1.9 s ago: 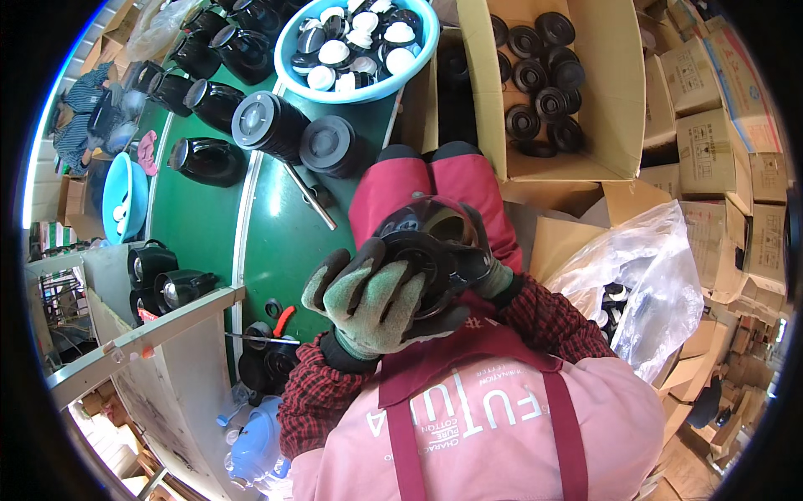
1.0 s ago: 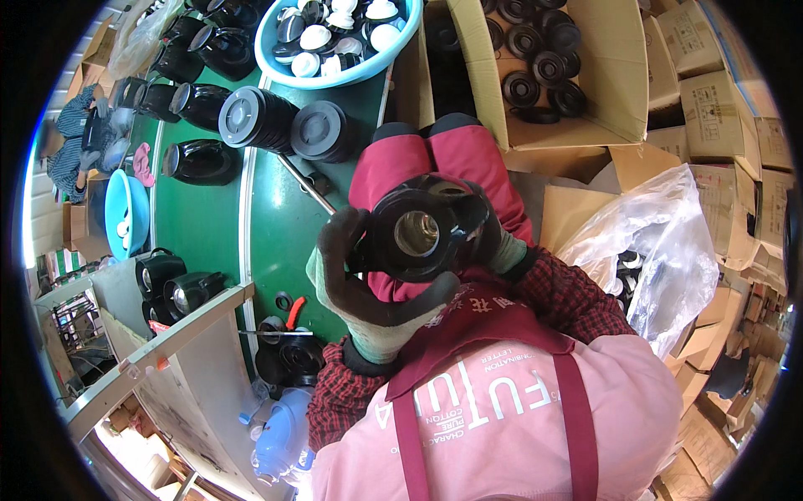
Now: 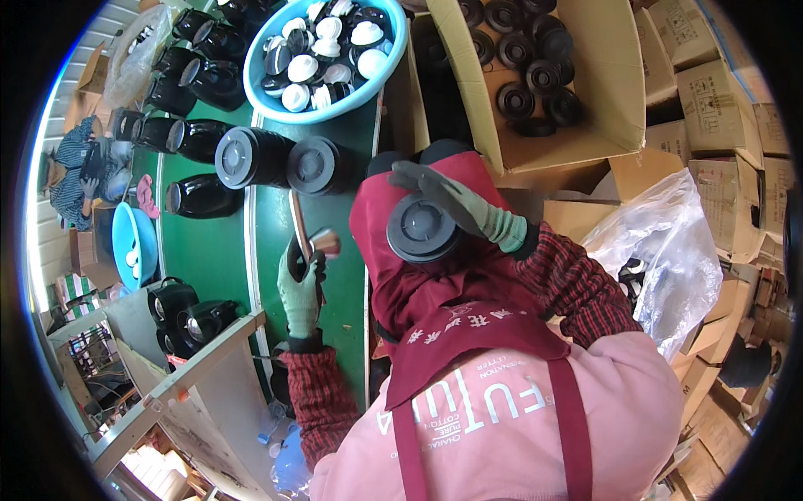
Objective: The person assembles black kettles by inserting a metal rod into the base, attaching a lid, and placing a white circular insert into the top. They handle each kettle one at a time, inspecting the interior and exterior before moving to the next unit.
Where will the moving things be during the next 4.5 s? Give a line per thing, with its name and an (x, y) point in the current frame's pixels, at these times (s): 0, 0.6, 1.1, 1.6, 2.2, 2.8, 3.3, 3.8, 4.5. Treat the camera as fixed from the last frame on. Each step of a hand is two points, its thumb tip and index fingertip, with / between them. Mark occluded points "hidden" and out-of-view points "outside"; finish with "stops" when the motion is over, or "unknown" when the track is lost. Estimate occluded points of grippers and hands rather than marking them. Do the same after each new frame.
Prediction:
black kettle: (425, 234) (429, 245) (445, 246) (432, 246) (426, 259) (440, 267) (438, 263) (440, 254) (434, 257)
metal T-handle socket wrench: (307, 238) (423, 217) (426, 249) (407, 249) (411, 250) (426, 242) (430, 244) (442, 250) (409, 237)
left hand: (317, 254)/(301, 236) (401, 238)/(413, 198) (459, 187)/(479, 163) (379, 220)/(385, 212) (399, 252)/(407, 221) (415, 267)/(432, 232) (438, 240)/(448, 235) (430, 214)/(457, 189) (400, 251)/(403, 242)
right hand: (421, 184)/(399, 167) (445, 211)/(431, 240) (376, 344)/(386, 330) (377, 201)/(382, 188) (410, 261)/(420, 225) (454, 276)/(465, 271) (411, 280)/(417, 295) (447, 218)/(454, 230) (365, 212)/(359, 203)

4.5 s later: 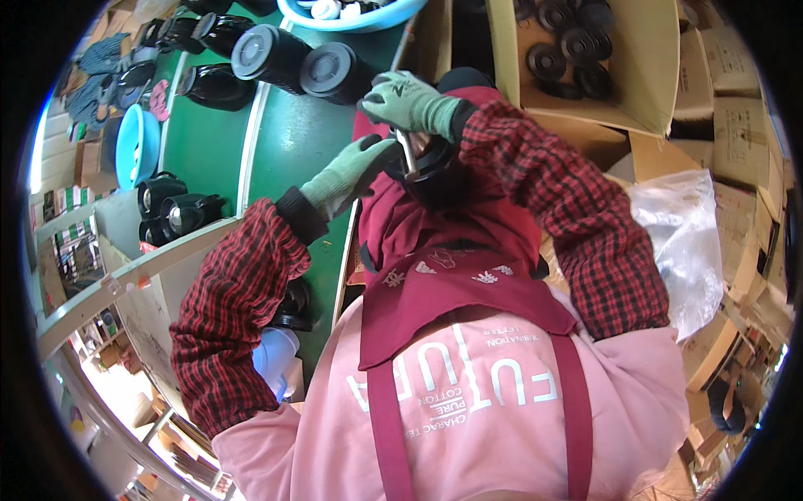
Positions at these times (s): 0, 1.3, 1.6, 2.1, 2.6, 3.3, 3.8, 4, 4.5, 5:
black kettle: (429, 169) (431, 167) (433, 169) (427, 150) (378, 180) (302, 194) (290, 183) (289, 180) (281, 182) (266, 182)
metal T-handle socket wrench: (408, 148) (402, 145) (403, 138) (436, 68) (434, 43) (291, 130) stops
left hand: (394, 153)/(399, 150) (394, 148)/(390, 146) (393, 143)/(397, 134) (385, 174)/(357, 117) (401, 221)/(353, 178) (325, 200)/(311, 175) (278, 216)/(289, 210) (273, 215)/(250, 216) (296, 203)/(272, 187) (273, 202)/(235, 193)
right hand: (367, 118)/(365, 112) (370, 108)/(383, 109) (393, 101)/(417, 114) (461, 56)/(468, 58) (454, 61)/(449, 73) (330, 151)/(308, 134) (324, 179)/(313, 161) (326, 177)/(312, 160) (392, 3)/outside (358, 7)/outside

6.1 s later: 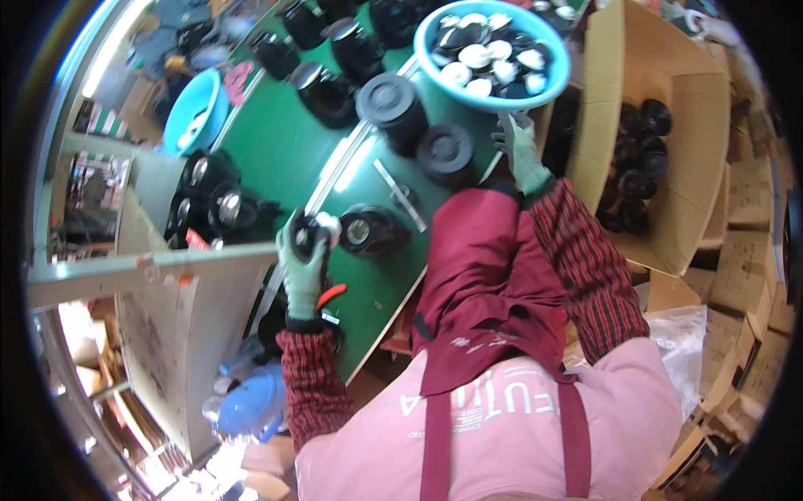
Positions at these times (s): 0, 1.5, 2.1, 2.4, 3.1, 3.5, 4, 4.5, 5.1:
black and white kettle lid: (315, 232) (304, 226) (336, 231) (363, 224) (367, 220) (360, 221) (364, 228) (355, 225) (361, 231)
left hand: (323, 232)/(300, 211) (327, 228)/(295, 201) (362, 244)/(326, 204) (372, 245)/(359, 197) (373, 242)/(351, 202) (375, 229)/(344, 213) (359, 253)/(370, 194) (349, 230)/(329, 176) (362, 260)/(345, 216)
right hand: (502, 111)/(500, 114) (393, 244)/(396, 216) (399, 244)/(398, 215) (394, 248)/(397, 216) (393, 249)/(394, 217) (390, 248)/(392, 217) (391, 248)/(391, 216) (392, 245)/(394, 214) (390, 250)/(389, 221)

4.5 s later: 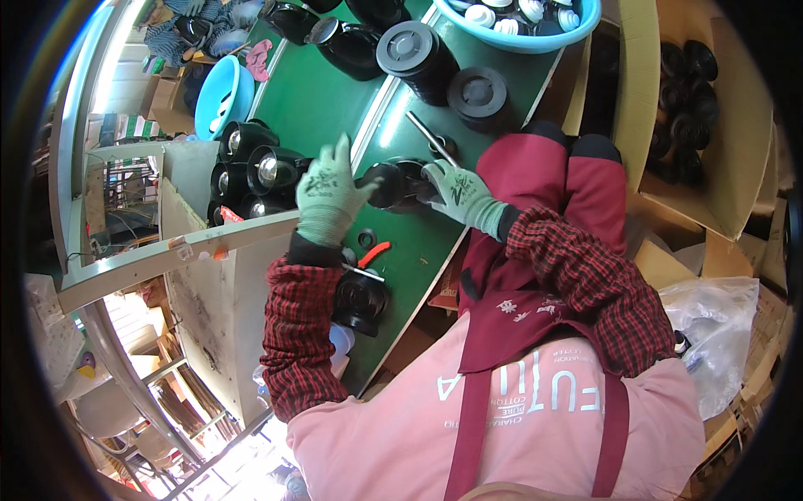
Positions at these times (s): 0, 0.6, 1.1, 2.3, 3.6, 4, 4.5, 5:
black kettle: (400, 183) (405, 191) (400, 190) (321, 82) stops
black and white kettle lid: (383, 185) (391, 190) (381, 189) (291, 70) stops
black kettle: hidden hidden hidden (401, 216) (478, 239) (424, 231) (448, 229) (467, 229)
round black kettle base cap: (478, 94) (478, 94) (478, 94) (478, 94) (478, 94) (465, 94) (496, 184) (525, 194)
left hand: (377, 190)/(350, 140) (396, 221)/(374, 177) (382, 211)/(383, 162) (370, 251)/(380, 234) (436, 251)/(442, 227) (455, 249)/(442, 217) (446, 256)/(447, 229) (421, 231)/(412, 203)
right hand: (427, 203)/(427, 170) (426, 208)/(422, 178) (419, 196)/(417, 162) (444, 238)/(405, 225) (528, 217)/(512, 197) (451, 120)/(455, 65) (485, 242)/(474, 149) (521, 192)/(500, 153)

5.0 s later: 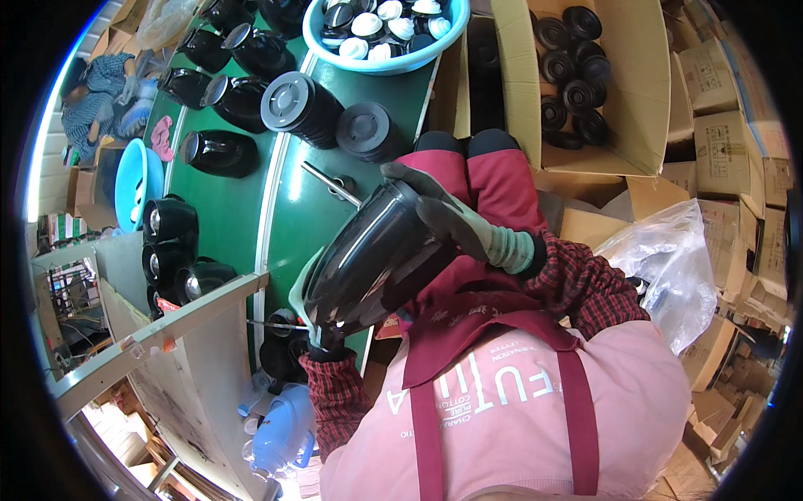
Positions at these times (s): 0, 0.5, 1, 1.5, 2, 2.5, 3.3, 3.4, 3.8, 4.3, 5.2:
metal T-handle socket wrench: (334, 185) (334, 185) (334, 185) (334, 185) (334, 185) (334, 185) (334, 185) (334, 185) (334, 185) (326, 189) (472, 168)
black kettle: (380, 259) (400, 258) (409, 259) (424, 258) (426, 247) (463, 235) (457, 270) (461, 266) (491, 222) (467, 221) (484, 205)
round black kettle base cap: (424, 210) (446, 210) (465, 219) (474, 215) (475, 205) hidden hidden hidden hidden (457, 202) (480, 193)
left hand: (341, 273)/(325, 249) (345, 266)/(335, 241) (360, 277)/(352, 242) (384, 271)/(359, 227) (388, 266)/(357, 219) (466, 284)/(424, 202) (484, 310)/(462, 285) (491, 310)/(468, 274) (491, 301)/(430, 222) (345, 193)/(313, 192) (455, 173)/(478, 151)
right hand: (416, 211)/(390, 180) (438, 206)/(410, 178) (464, 166)/(438, 141) (461, 166)/(422, 169) (486, 158)/(436, 151) (493, 209)/(456, 192) (462, 270)/(474, 211) (467, 268)/(475, 212) (520, 166)/(486, 156) (428, 189)/(435, 159) (499, 192)/(471, 190)

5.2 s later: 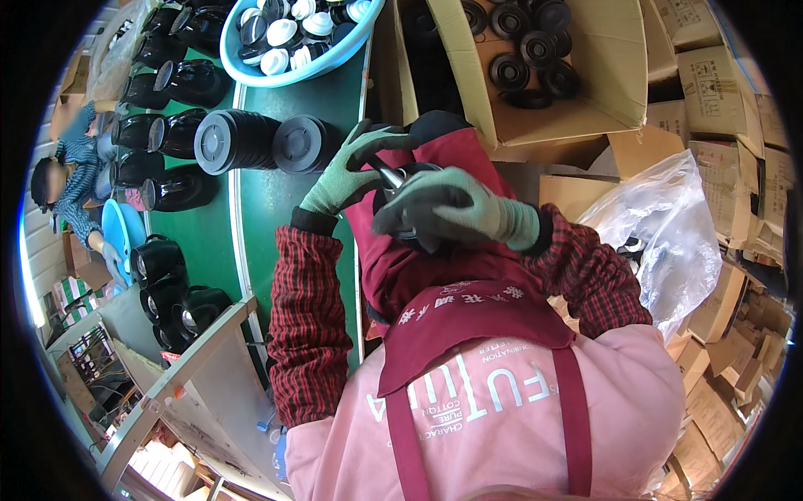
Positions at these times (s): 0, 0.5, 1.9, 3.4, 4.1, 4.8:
metal T-handle socket wrench: (395, 179) hidden (392, 213) (412, 189) (419, 194) (427, 194)
black kettle: (418, 215) (423, 226) (406, 221) (437, 217) (447, 214) (454, 210)
round black kettle base cap: (414, 200) hidden hidden (433, 204) (440, 202) hidden
left hand: (388, 181)/(410, 147) (414, 153)/(417, 119) (392, 203)/(394, 184) (421, 218)/(402, 184) (431, 223)/(414, 189) (440, 225)/(436, 187)
right hand: (419, 211)/(390, 212) (395, 241)/(378, 243) (389, 211)/(407, 184) (442, 177)/(448, 174) (444, 177)/(444, 170) (464, 209)/(463, 209)

